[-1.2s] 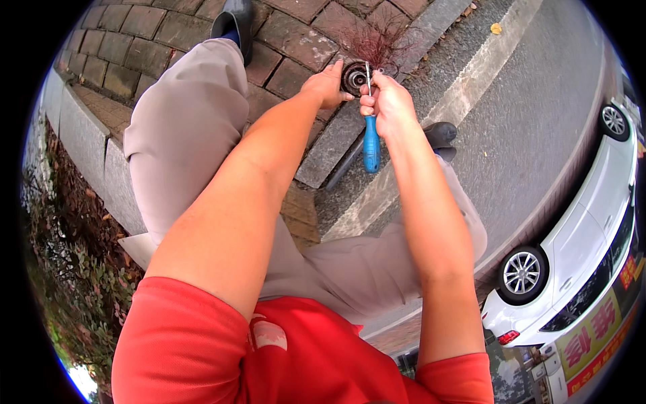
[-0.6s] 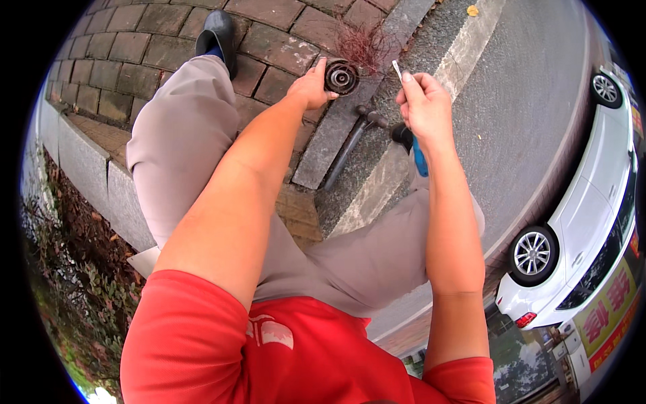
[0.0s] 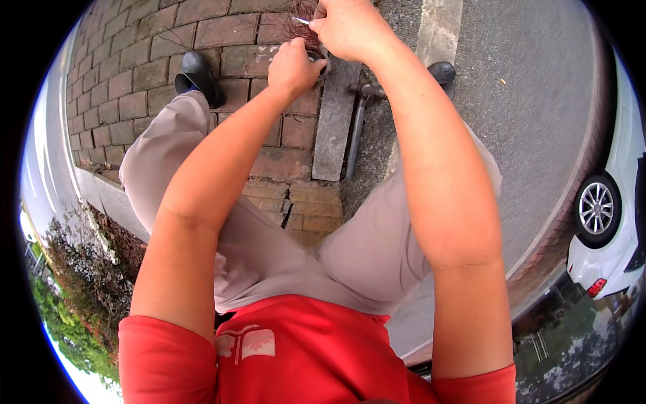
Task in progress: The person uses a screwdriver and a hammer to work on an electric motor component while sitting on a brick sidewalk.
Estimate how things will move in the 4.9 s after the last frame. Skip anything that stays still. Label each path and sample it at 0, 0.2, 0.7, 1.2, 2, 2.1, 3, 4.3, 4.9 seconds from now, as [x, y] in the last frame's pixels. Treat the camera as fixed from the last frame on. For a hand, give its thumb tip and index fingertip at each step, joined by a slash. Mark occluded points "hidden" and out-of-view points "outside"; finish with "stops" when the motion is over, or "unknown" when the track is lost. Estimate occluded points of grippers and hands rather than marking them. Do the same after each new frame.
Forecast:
blue-handled screwdriver: [306, 22] [304, 21] [355, 39] [333, 50] [347, 33] [346, 38] [347, 73] [404, 64] [420, 71]
left hand: [322, 62]/[305, 46] [319, 34]/[307, 41] [291, 15]/[297, 28] [306, 42]/[293, 43] [286, 27]/[276, 29] [287, 24]/[274, 30] [316, 89]/[286, 48] [291, 69]/[282, 64] [290, 62]/[285, 66]
right hand: [321, 21]/[327, 20] [322, 22]/[325, 20] [346, 50]/[353, 48] [331, 57]/[334, 55] [338, 42]/[343, 40] [336, 46]/[339, 43] [305, 41]/[312, 41] outside outside

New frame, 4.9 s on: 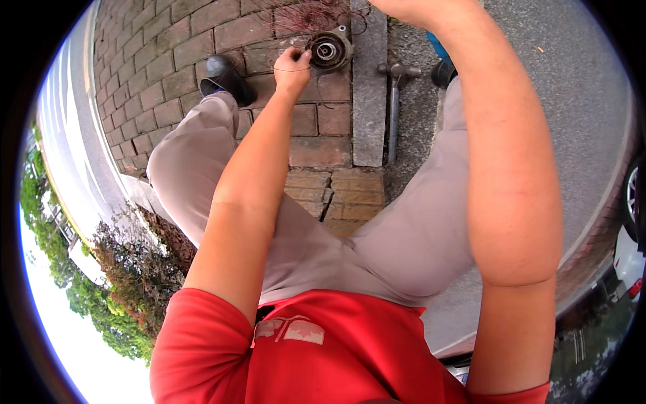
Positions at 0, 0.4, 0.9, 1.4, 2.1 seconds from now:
blue-handled screwdriver: [434, 41] [429, 39] [446, 49] hidden hidden
thin copper wire strand: [292, 69] [304, 34] [305, 25] hidden hidden
left hand: [313, 50]/[309, 54] [305, 31]/[305, 31] [296, 24]/[299, 27] [338, 53]/[332, 51] [326, 31]/[327, 27]

